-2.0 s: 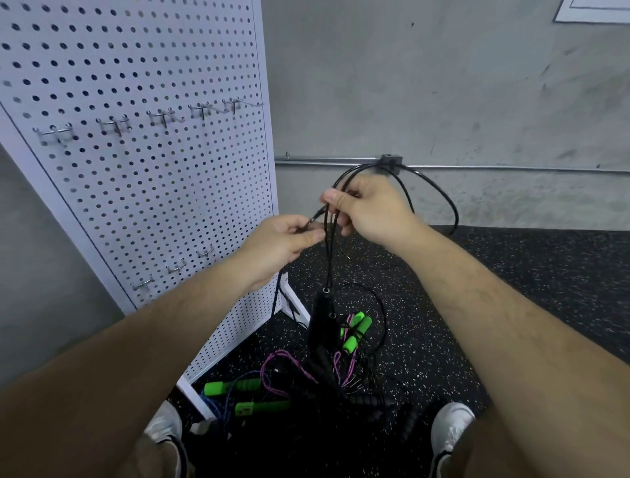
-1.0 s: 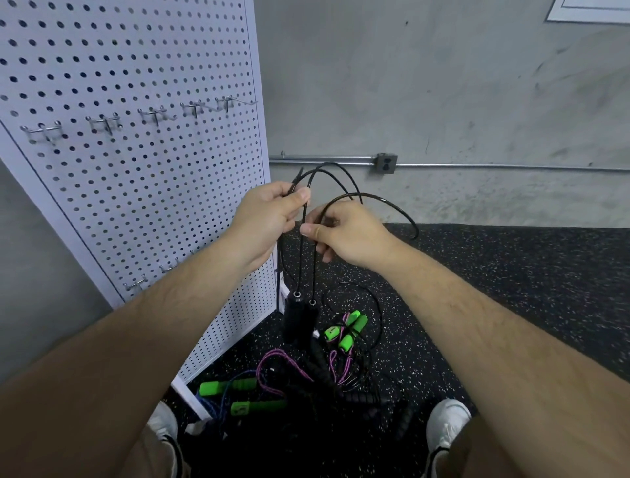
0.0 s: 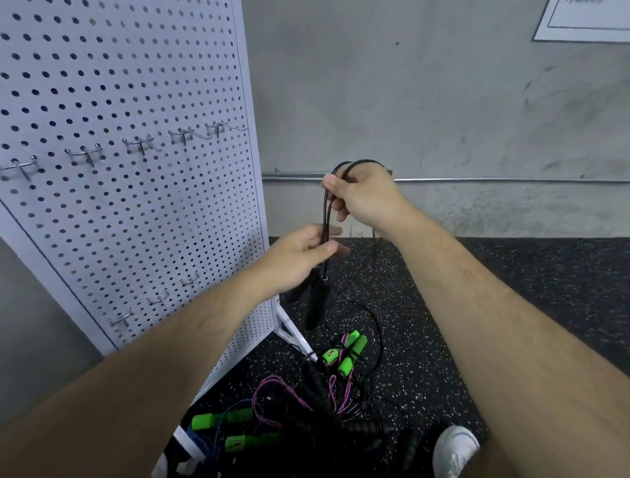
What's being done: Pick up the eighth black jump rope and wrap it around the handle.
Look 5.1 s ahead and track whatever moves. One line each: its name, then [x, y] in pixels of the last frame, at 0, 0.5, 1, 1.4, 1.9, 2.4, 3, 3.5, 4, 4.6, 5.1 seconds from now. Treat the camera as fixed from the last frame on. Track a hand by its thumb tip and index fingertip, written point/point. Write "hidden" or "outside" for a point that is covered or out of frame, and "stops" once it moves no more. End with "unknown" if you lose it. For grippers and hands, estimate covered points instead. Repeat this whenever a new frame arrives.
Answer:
black jump rope with foam handles and glossy cord: [314, 291] [306, 296] [303, 288] [303, 265] [313, 252] [312, 243] [316, 239] [315, 225] [292, 219] [281, 240] [289, 240]
left hand: [334, 241]/[345, 234] [319, 240]/[330, 248] [318, 244]/[325, 247] [298, 217]/[305, 224] [274, 232]/[275, 227] [298, 253]/[294, 224] [309, 259]/[301, 226] [326, 251]/[304, 206] [302, 241]/[289, 202] [289, 263]/[278, 221] [297, 264]/[280, 222]
right hand: [329, 177]/[329, 197] [316, 226]/[326, 236] [326, 202]/[325, 217] [271, 300]/[323, 234] [315, 282]/[321, 238] [316, 266]/[328, 219] [325, 252]/[332, 220] [326, 247]/[353, 198] [231, 290]/[233, 302] [309, 235]/[325, 252] [317, 241]/[325, 238]

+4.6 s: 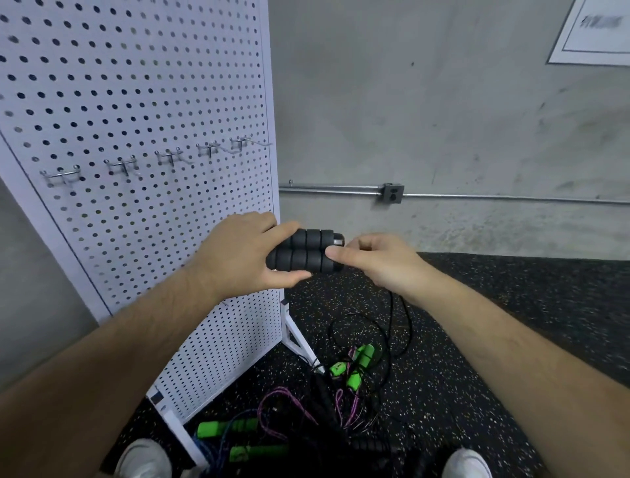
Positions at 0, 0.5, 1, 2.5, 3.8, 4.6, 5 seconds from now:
black jump rope with foam handles and glossy cord: [300, 250] [308, 251] [308, 273] [308, 277] [298, 242] [345, 275] [309, 249]
left hand: [307, 273]/[297, 233] [315, 274]/[299, 233] [313, 292]/[304, 257] [312, 294]/[302, 257] [306, 265]/[287, 229] [348, 305]/[345, 257] [311, 276]/[310, 232]
right hand: [328, 247]/[342, 264] [335, 253]/[342, 250] [353, 239]/[343, 236] [345, 223]/[350, 234] [320, 257]/[326, 276] [363, 230]/[363, 240] [317, 280]/[314, 305]

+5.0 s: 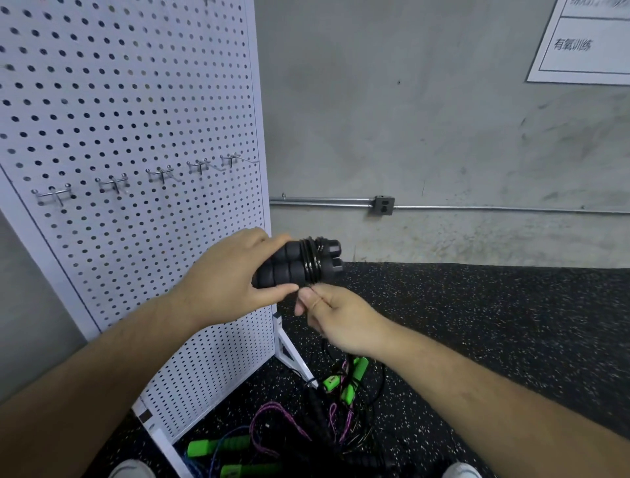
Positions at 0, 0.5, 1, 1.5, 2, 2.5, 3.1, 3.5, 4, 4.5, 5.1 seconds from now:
black jump rope with foam handles and glossy cord: [294, 263] [278, 260] [316, 306] [331, 285] [274, 263] [315, 310] [328, 275] [295, 251] [304, 295] [349, 320] [286, 258]
left hand: [295, 289]/[295, 247] [276, 281]/[273, 242] [314, 328]/[313, 288] [317, 315]/[328, 262] [267, 285]/[273, 242] [301, 326]/[315, 282] [310, 316]/[320, 256] [281, 277]/[285, 232] [281, 312]/[303, 275] [317, 336]/[345, 296] [261, 275]/[271, 237]
right hand: [302, 293]/[299, 318] [290, 287]/[300, 307] [326, 264]/[329, 263] [339, 286]/[340, 302] [280, 302]/[300, 324] [318, 261]/[325, 264] [333, 289]/[338, 309] [298, 300]/[302, 328] [325, 265]/[336, 270] [359, 255]/[364, 263] [273, 322]/[299, 345]

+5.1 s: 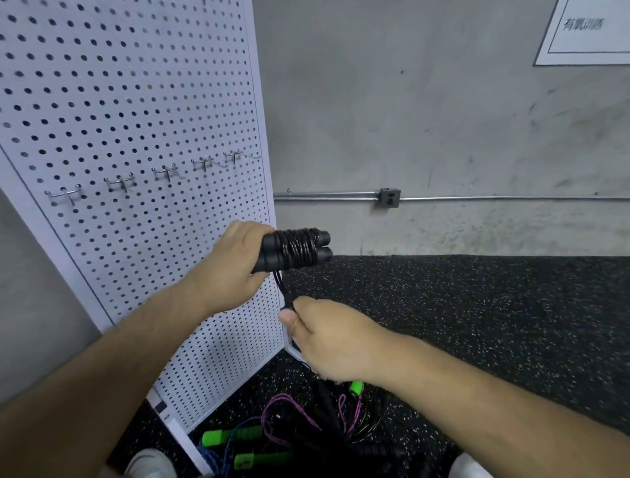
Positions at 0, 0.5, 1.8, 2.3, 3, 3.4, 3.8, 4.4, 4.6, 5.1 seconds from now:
black jump rope with foam handles and glossy cord: [289, 250] [315, 296] [283, 219] [281, 223] [283, 229] [286, 225] [268, 217] [284, 219] [286, 221] [285, 228]
left hand: [266, 268]/[274, 231] [298, 309]/[307, 284] [288, 245]/[280, 198] [279, 232]/[299, 221] [275, 238]/[285, 230] [278, 232]/[289, 225] [266, 237]/[268, 218] [293, 258]/[276, 232] [293, 258]/[279, 229] [287, 268]/[283, 229]
right hand: [277, 313]/[303, 334] [321, 259]/[330, 270] [297, 265]/[289, 249] [308, 266]/[280, 228] [308, 222]/[320, 242] [306, 223]/[307, 172] [316, 241]/[305, 200] [316, 249]/[317, 249] [311, 254]/[313, 257] [306, 254]/[306, 255]

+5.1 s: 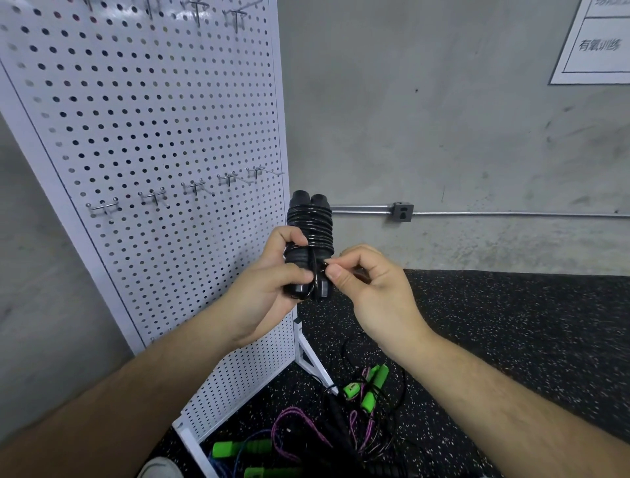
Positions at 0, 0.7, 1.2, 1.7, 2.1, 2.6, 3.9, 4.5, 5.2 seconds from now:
black jump rope with foam handles and glossy cord: [309, 243] [304, 242] [310, 244] [312, 250] [299, 234] [311, 241] [311, 258] [296, 290] [285, 442]
left hand: [311, 282]/[308, 244] [306, 282]/[309, 242] [310, 287]/[315, 244] [317, 284]/[320, 245] [307, 260]/[302, 227] [317, 270]/[316, 237] [330, 298]/[303, 226] [287, 308]/[284, 276] outside/[268, 417]
right hand: [328, 268]/[329, 270] [322, 276]/[319, 274] [336, 274]/[328, 266] [336, 274]/[328, 272] [332, 268]/[327, 242] [326, 266]/[322, 258] [322, 273]/[322, 252] [306, 331]/[312, 286] outside/[297, 411]

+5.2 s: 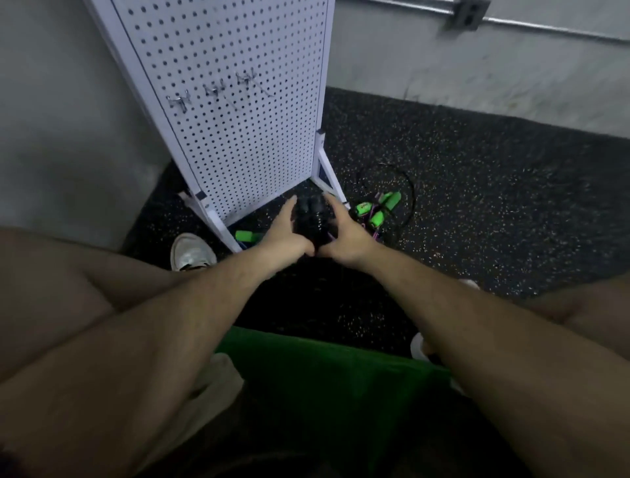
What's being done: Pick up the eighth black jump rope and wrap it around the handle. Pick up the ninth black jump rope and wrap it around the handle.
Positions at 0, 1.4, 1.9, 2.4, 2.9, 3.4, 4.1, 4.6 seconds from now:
black jump rope with ribbed foam handles: hidden [351, 232] [347, 231] [352, 213] [411, 111] [416, 61] outside outside
left hand: [313, 255]/[297, 200] [351, 249]/[348, 240] [342, 239]/[344, 238] [345, 223]/[350, 216] [397, 131]/[411, 84] [390, 81]/[405, 61] outside outside
right hand: [312, 257]/[325, 199] [364, 249]/[364, 247] [343, 245]/[351, 244] [350, 225]/[356, 228] [419, 134]/[425, 134] outside/[406, 51] [440, 17]/outside [394, 53]/[396, 26]

